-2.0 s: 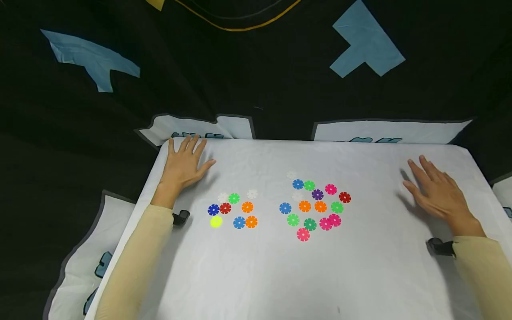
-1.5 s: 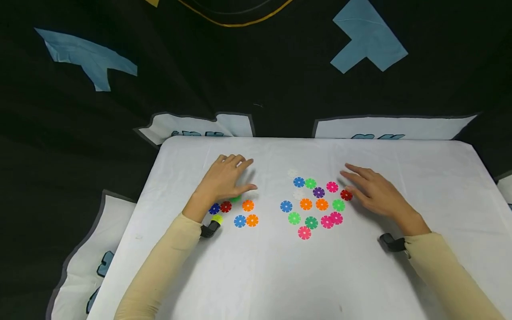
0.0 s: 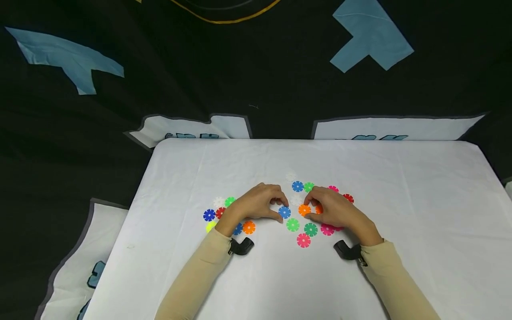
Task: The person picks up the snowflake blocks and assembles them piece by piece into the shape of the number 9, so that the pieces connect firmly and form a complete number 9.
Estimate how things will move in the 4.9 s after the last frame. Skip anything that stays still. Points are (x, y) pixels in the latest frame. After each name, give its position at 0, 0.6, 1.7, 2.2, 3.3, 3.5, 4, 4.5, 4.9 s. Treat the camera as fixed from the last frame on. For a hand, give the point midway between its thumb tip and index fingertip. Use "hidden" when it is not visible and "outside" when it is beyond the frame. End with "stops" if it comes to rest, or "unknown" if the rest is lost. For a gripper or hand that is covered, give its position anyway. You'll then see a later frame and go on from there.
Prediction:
blue snowflake block: (285, 212) (285, 207) (292, 198) (294, 197) (286, 187) (281, 185) (282, 186) stops
orange snowflake block: (304, 210) (310, 202) (307, 199) (306, 199) (296, 188) (290, 184) (293, 185) (295, 189) (296, 190)
orange snowflake block: (319, 209) (319, 209) (319, 209) (319, 209) (319, 209) (319, 209) (321, 208) (312, 192) (309, 190)
left hand: (279, 214) (279, 208) (286, 197) (288, 197) (283, 188) (278, 183) (283, 186) (288, 190) (288, 191)
right hand: (299, 212) (305, 200) (303, 202) (301, 203) (307, 194) (313, 202) (313, 209) (305, 193) (302, 191)

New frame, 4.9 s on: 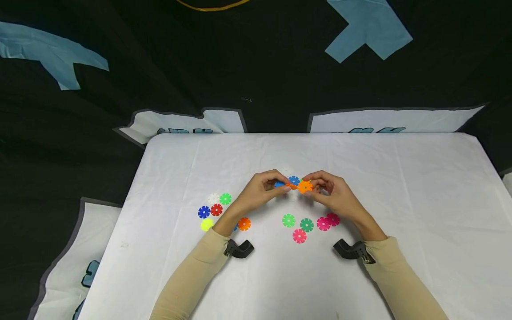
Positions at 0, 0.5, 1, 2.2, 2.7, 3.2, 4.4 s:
blue snowflake block: (280, 185) (278, 186) (278, 187) (261, 176) (259, 183) (263, 184) (266, 185)
orange snowflake block: (291, 187) (290, 186) (291, 188) (270, 173) (269, 178) (272, 183) (278, 183)
orange snowflake block: (305, 187) (304, 187) (303, 188) (279, 171) (277, 177) (281, 185) (287, 186)
white snowflake block: (292, 195) (292, 195) (292, 195) (292, 195) (292, 195) (303, 183) (303, 185)
left hand: (283, 188) (284, 189) (285, 191) (268, 172) (274, 178) (277, 185) (282, 186)
right hand: (298, 188) (297, 188) (296, 189) (293, 187) (284, 196) (295, 186) (293, 187)

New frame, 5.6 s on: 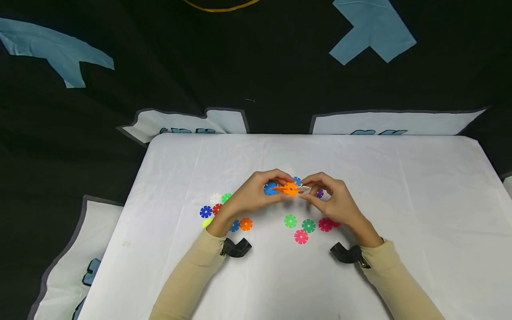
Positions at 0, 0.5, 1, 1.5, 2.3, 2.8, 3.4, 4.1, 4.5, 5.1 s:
blue snowflake block: (271, 188) (267, 186) (270, 181) (269, 182) (272, 185) (274, 185) (276, 185) (277, 188) (264, 179) (276, 182)
orange snowflake block: (281, 188) (276, 185) (279, 182) (278, 182) (280, 186) (278, 186) (284, 184) (286, 187) (273, 176) (286, 181)
orange snowflake block: (291, 189) (285, 183) (290, 185) (289, 185) (290, 184) (286, 182) (295, 184) (295, 187) (282, 175) (296, 177)
white snowflake block: (304, 188) (297, 180) (300, 183) (300, 183) (302, 182) (297, 182) (305, 181) (307, 186) (321, 176) (309, 180)
purple snowflake block: (319, 193) (319, 193) (315, 186) (313, 182) (313, 180) (310, 181) (316, 183) (321, 186) (335, 178) (324, 184)
left hand: (285, 190) (285, 185) (287, 185) (287, 184) (291, 186) (292, 186) (291, 186) (290, 189) (279, 178) (291, 179)
right hand: (297, 191) (310, 191) (311, 188) (307, 180) (305, 181) (302, 182) (299, 184) (300, 189) (313, 179) (302, 184)

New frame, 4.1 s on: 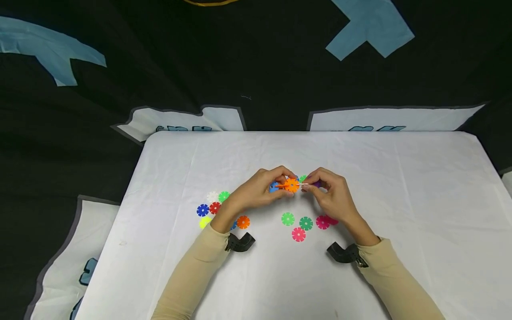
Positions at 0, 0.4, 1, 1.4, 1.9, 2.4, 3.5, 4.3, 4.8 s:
blue snowflake block: (274, 187) (260, 177) (272, 181) (274, 181) (277, 183) (272, 179) hidden hidden hidden
orange snowflake block: (282, 186) (269, 175) (283, 179) (284, 179) (286, 180) (280, 176) (252, 170) (252, 169) (259, 175)
orange snowflake block: (292, 185) (279, 173) (293, 175) (295, 176) (296, 177) (290, 171) (260, 164) (260, 164) (266, 171)
white snowflake block: (304, 184) (318, 174) (306, 178) (307, 179) (307, 179) (301, 171) (269, 159) (269, 160) (275, 167)
purple snowflake block: (318, 185) (331, 177) (320, 182) (322, 184) (321, 185) (312, 174) (280, 158) (281, 159) (287, 166)
white snowflake block: hidden hidden hidden hidden hidden hidden (287, 170) (299, 172) (307, 174)
left hand: (287, 187) (275, 176) (288, 177) (289, 178) (291, 178) (286, 172) (265, 159) (265, 160) (272, 165)
right hand: (297, 188) (310, 177) (299, 182) (299, 182) (299, 182) (303, 172) (290, 177) (289, 175) (301, 173)

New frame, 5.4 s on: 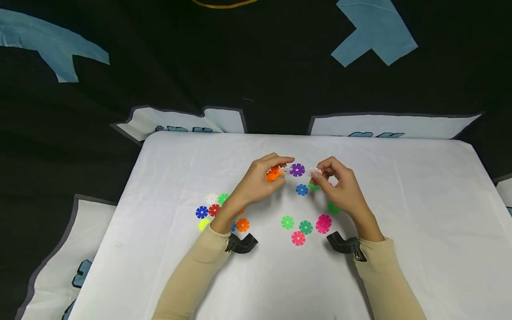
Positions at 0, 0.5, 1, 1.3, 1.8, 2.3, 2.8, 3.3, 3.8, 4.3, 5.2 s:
purple snowflake block: (297, 170) (298, 169) (298, 170) (297, 170) (297, 172) (297, 174) (298, 172) (289, 163) stops
white snowflake block: (316, 172) (313, 174) (312, 174) (311, 174) (311, 175) (309, 176) (309, 174) (300, 167) (296, 164) (295, 165) (299, 167)
blue snowflake block: (302, 189) (302, 189) (302, 189) (302, 189) (302, 189) (302, 189) (302, 189) (302, 189) (304, 186) (309, 166) (311, 166)
left hand: (283, 168) (285, 170) (290, 172) (289, 172) (290, 173) (291, 174) (293, 173) (285, 163) stops
right hand: (307, 174) (306, 176) (305, 177) (305, 178) (304, 177) (302, 180) (302, 179) (294, 186) (298, 186) (305, 168) (304, 167)

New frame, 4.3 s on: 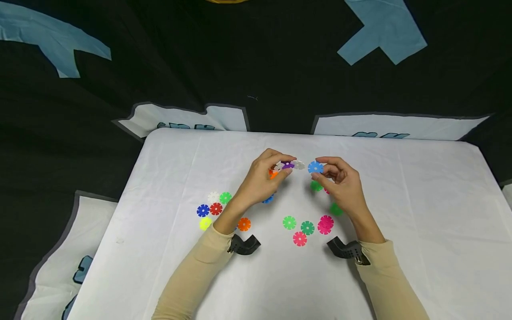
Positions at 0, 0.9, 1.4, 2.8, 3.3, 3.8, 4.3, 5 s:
blue snowflake block: (269, 198) (270, 202) (266, 202) (271, 212) (276, 216) (278, 220) stops
orange snowflake block: hidden hidden hidden (269, 200) (272, 205) (274, 209) stops
orange snowflake block: (274, 174) (277, 177) (273, 174) (270, 192) (271, 196) (272, 200) stops
purple snowflake block: (288, 165) (291, 166) (287, 168) (276, 169) (275, 173) stops
white snowflake block: (298, 164) (302, 167) (298, 170) (286, 165) (285, 168) stops
blue snowflake block: (315, 168) (316, 168) (310, 171) (297, 165) (296, 167) stops
light green snowflake block: (316, 186) (316, 186) (316, 186) (316, 186) (318, 185) (324, 170) (314, 174) (312, 176)
right hand: (308, 168) (307, 167) (302, 171) (309, 176) (310, 185) (315, 172) (305, 176) (303, 176)

